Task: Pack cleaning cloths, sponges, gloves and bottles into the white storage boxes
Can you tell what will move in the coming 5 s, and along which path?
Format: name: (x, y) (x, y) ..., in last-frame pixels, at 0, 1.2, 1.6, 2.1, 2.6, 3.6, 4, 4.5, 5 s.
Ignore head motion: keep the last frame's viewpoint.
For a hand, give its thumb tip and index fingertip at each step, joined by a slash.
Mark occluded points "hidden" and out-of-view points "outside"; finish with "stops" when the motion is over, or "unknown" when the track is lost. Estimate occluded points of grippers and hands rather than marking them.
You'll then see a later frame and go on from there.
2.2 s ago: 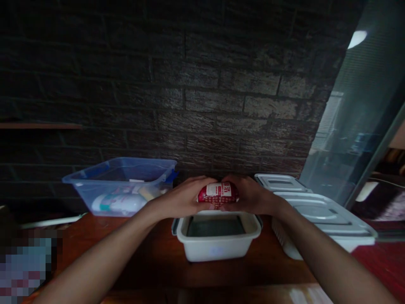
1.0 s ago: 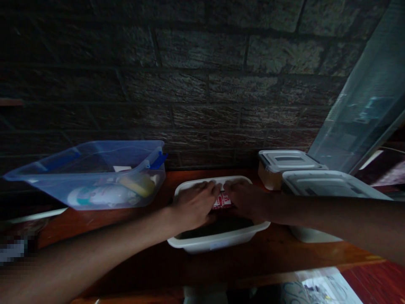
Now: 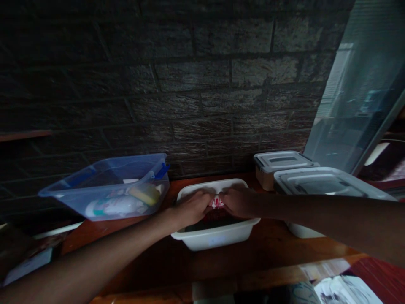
yellow and green sponge: (145, 193) (145, 193) (145, 193) (145, 193) (145, 193) (128, 156) (160, 143) (197, 134) (204, 141)
left hand: (210, 206)/(212, 205) (214, 202)/(210, 202) (208, 193)/(205, 195) (179, 185)/(174, 188) (135, 163)/(135, 165) (121, 163)/(119, 161) (146, 155)/(144, 143) (177, 141)/(175, 126) (194, 138)/(194, 133)
right hand: (224, 205)/(224, 203) (222, 205)/(225, 201) (220, 186)/(224, 187) (210, 176)/(214, 177) (187, 163)/(189, 165) (174, 153)/(176, 154) (173, 127)/(177, 143) (202, 125)/(208, 117) (213, 129)/(212, 132)

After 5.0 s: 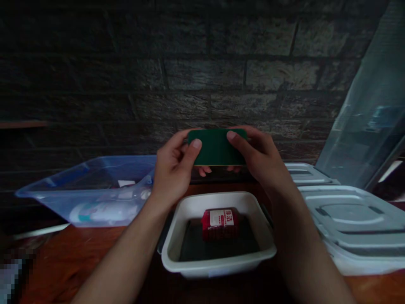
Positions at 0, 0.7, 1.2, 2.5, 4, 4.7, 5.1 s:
yellow and green sponge: (217, 147) (209, 144) (207, 147) (207, 146) (197, 151) stops
left hand: (205, 143)/(204, 136) (178, 145)/(198, 148) (187, 159)/(195, 144) (170, 152)/(190, 141) (168, 149)/(178, 131) (179, 147)/(186, 141) (176, 150)/(179, 132)
right hand: (230, 134)/(226, 137) (221, 155)/(217, 144) (226, 157)/(221, 126) (237, 137)/(223, 126) (224, 163)/(218, 123) (224, 152)/(213, 130) (220, 152)/(214, 127)

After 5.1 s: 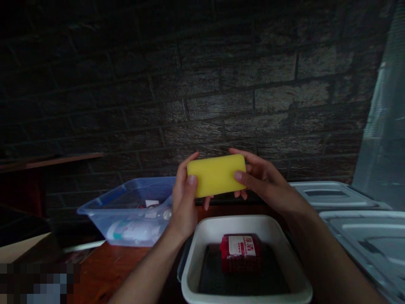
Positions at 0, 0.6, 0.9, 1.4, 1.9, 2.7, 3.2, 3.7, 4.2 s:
yellow and green sponge: (216, 176) (218, 175) (218, 174) (224, 168) (224, 173) (223, 169) (231, 182) (231, 182) (223, 177)
left hand: (197, 174)/(199, 157) (190, 173)/(204, 172) (192, 174)/(203, 172) (211, 179)/(204, 158) (201, 178)/(210, 160) (213, 183)/(207, 163) (226, 196)/(222, 175) (226, 195)/(222, 174) (217, 188)/(210, 174)
right hand: (235, 175)/(228, 151) (243, 164)/(226, 156) (243, 164)/(228, 158) (246, 159)/(230, 153) (240, 170)/(229, 155) (247, 158)/(233, 156) (238, 169)/(229, 164) (234, 178)/(227, 167) (228, 188)/(226, 173)

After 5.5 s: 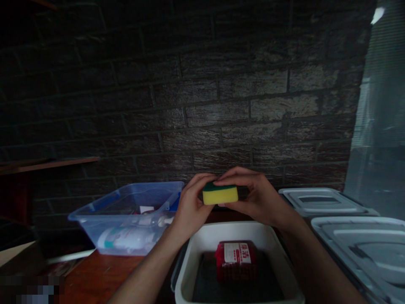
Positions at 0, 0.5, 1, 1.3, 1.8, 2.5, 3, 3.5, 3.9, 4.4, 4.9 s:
yellow and green sponge: (220, 193) (221, 190) (213, 181) (220, 184) (222, 187) (219, 193) (218, 189) (216, 188) (218, 193) (212, 190) (216, 185)
left hand: (215, 197)/(220, 180) (211, 200)/(215, 170) (208, 181)/(205, 164) (205, 181)/(207, 170) (199, 178)/(207, 171) (206, 195)/(196, 164) (194, 185)/(189, 161) (194, 186)/(179, 162) (197, 189)/(187, 161) (193, 188)/(179, 165) (181, 184)/(187, 161)
right hand: (222, 207)/(212, 186) (230, 200)/(214, 189) (237, 184)/(222, 166) (233, 180)/(227, 157) (235, 177)/(228, 166) (232, 182)/(225, 172) (238, 179)/(224, 169) (237, 178)/(224, 167) (236, 181)/(222, 173) (233, 179)/(222, 170) (237, 177)/(225, 166)

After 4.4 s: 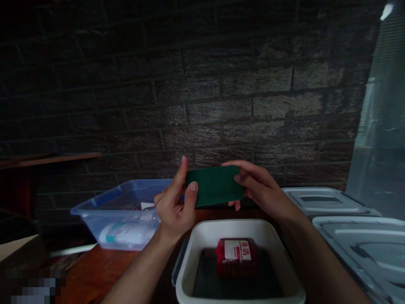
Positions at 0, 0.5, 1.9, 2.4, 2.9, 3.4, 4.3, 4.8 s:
yellow and green sponge: (215, 187) (218, 182) (240, 226) (235, 267) (240, 280) (239, 282) (241, 275) (240, 277)
left hand: (195, 185)/(181, 161) (183, 180)/(190, 158) (225, 220)/(227, 207) (229, 267)/(227, 260) (223, 282)/(227, 267) (224, 282)/(226, 276) (226, 266)/(233, 268) unknown
right hand: (236, 176)/(224, 167) (239, 174)/(228, 163) (256, 220)/(252, 206) (256, 274)/(258, 266) (261, 280)/(257, 269) (262, 282)/(260, 278) (265, 258)/(261, 267) (270, 284)/(271, 296)

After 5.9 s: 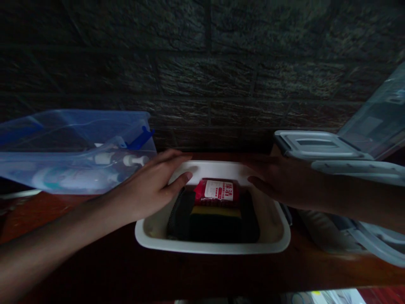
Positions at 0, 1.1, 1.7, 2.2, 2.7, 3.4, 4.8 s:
white box lid with grey handle: (373, 190) (373, 190) (364, 181) outside (297, 103) (226, 182) (223, 190)
left hand: (191, 174)/(196, 160) (252, 190)/(253, 175) (367, 237)/(378, 239) unknown
right hand: (252, 177)/(240, 166) (335, 182)/(310, 173) outside outside unknown

